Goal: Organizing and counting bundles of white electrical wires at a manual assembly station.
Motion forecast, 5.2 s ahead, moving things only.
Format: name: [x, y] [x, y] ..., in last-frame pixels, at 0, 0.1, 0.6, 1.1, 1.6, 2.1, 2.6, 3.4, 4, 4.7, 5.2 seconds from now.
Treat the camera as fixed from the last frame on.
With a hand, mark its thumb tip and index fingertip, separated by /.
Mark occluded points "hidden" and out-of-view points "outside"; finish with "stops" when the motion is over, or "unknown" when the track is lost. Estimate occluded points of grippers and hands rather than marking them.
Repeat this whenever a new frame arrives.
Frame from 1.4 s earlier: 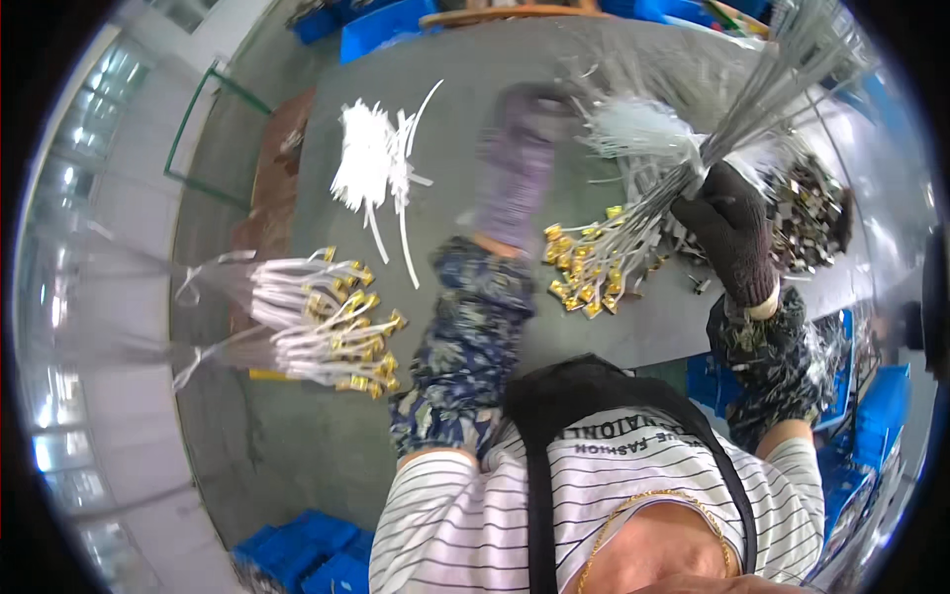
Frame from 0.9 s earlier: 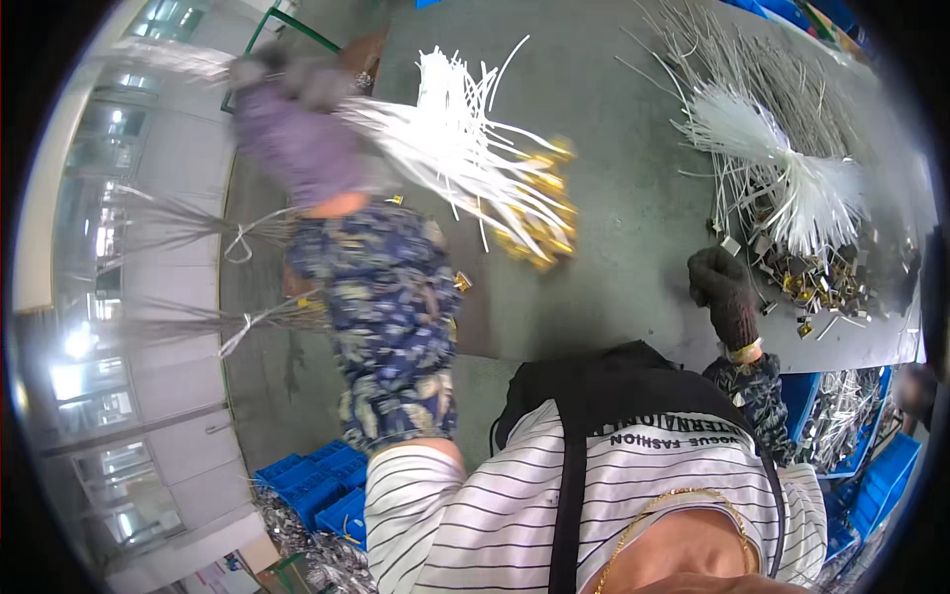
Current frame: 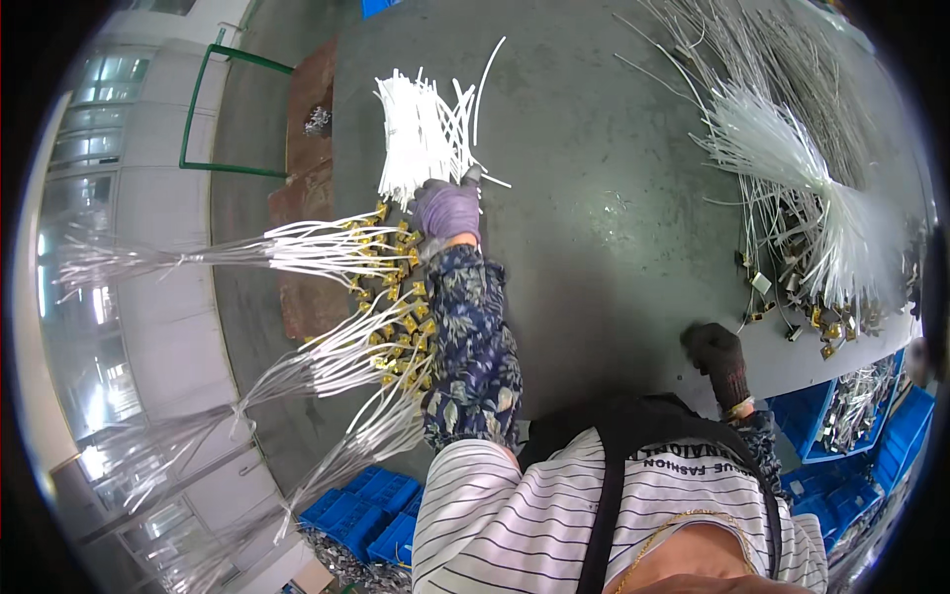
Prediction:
handful of white sleeves: [436, 137] [447, 127] [514, 144] [549, 178] [534, 189] [521, 190] [544, 277] [530, 242] [629, 228] [676, 233] [701, 196]
loose bunch of white sleeves: [463, 126] [472, 119] [503, 127] [522, 162] [520, 159] [506, 148] [523, 135] [515, 158] stops
single thin wire with connector: hidden hidden hidden hidden hidden hidden hidden hidden hidden [716, 402] [731, 418]
left hand: [476, 172]/[431, 190] [481, 159]/[441, 176] [523, 173]/[525, 176] [565, 240]/[566, 252] [539, 242]/[536, 235] [527, 225]/[526, 221] [541, 334]/[539, 330] [628, 289]/[624, 279] [658, 307]/[647, 316] [723, 290]/[728, 302] [762, 271]/[756, 264]
right hand: [694, 342]/[692, 340] [692, 347]/[690, 346] [665, 317]/[664, 327] [537, 203]/[521, 202] [521, 196]/[505, 178] [530, 200]/[516, 203] [523, 127]/[526, 118] [656, 278]/[626, 283] [713, 347]/[717, 341] [714, 471]/[714, 458] [711, 497]/[709, 497]

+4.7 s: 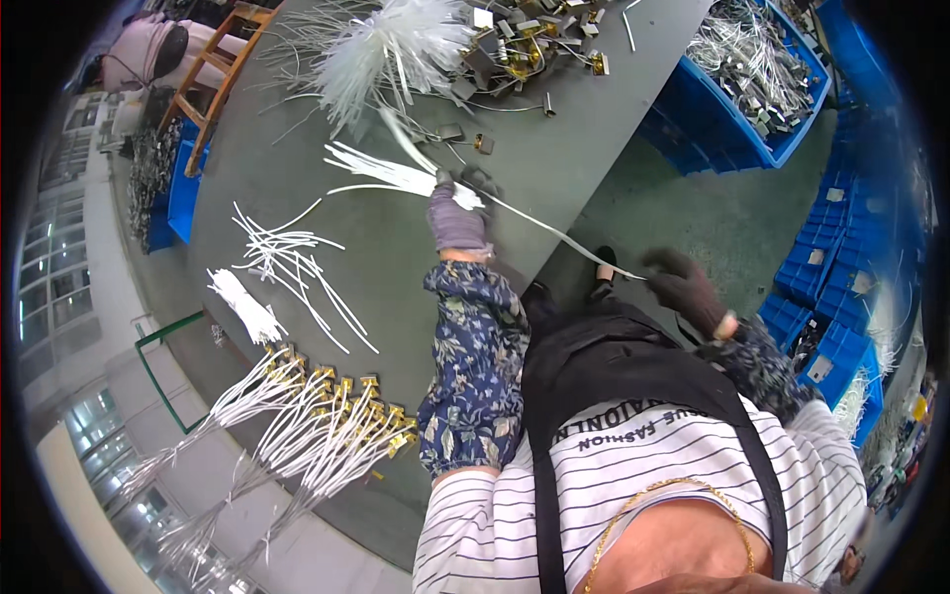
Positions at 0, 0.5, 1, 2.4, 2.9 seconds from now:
handful of white sleeves: [401, 177] [309, 172] [457, 180] [323, 166] [362, 162]
single thin wire with connector: [557, 233] [580, 227] [573, 233] [575, 231] [551, 237]
left hand: [440, 168]/[460, 167] [365, 146]/[375, 143] [518, 209]/[522, 202] [393, 147]/[406, 145] [458, 191]/[446, 187]
right hand: [652, 280]/[647, 270] [721, 298]/[722, 300] [678, 286]/[675, 289] [707, 318]/[708, 321] [692, 308]/[691, 308]

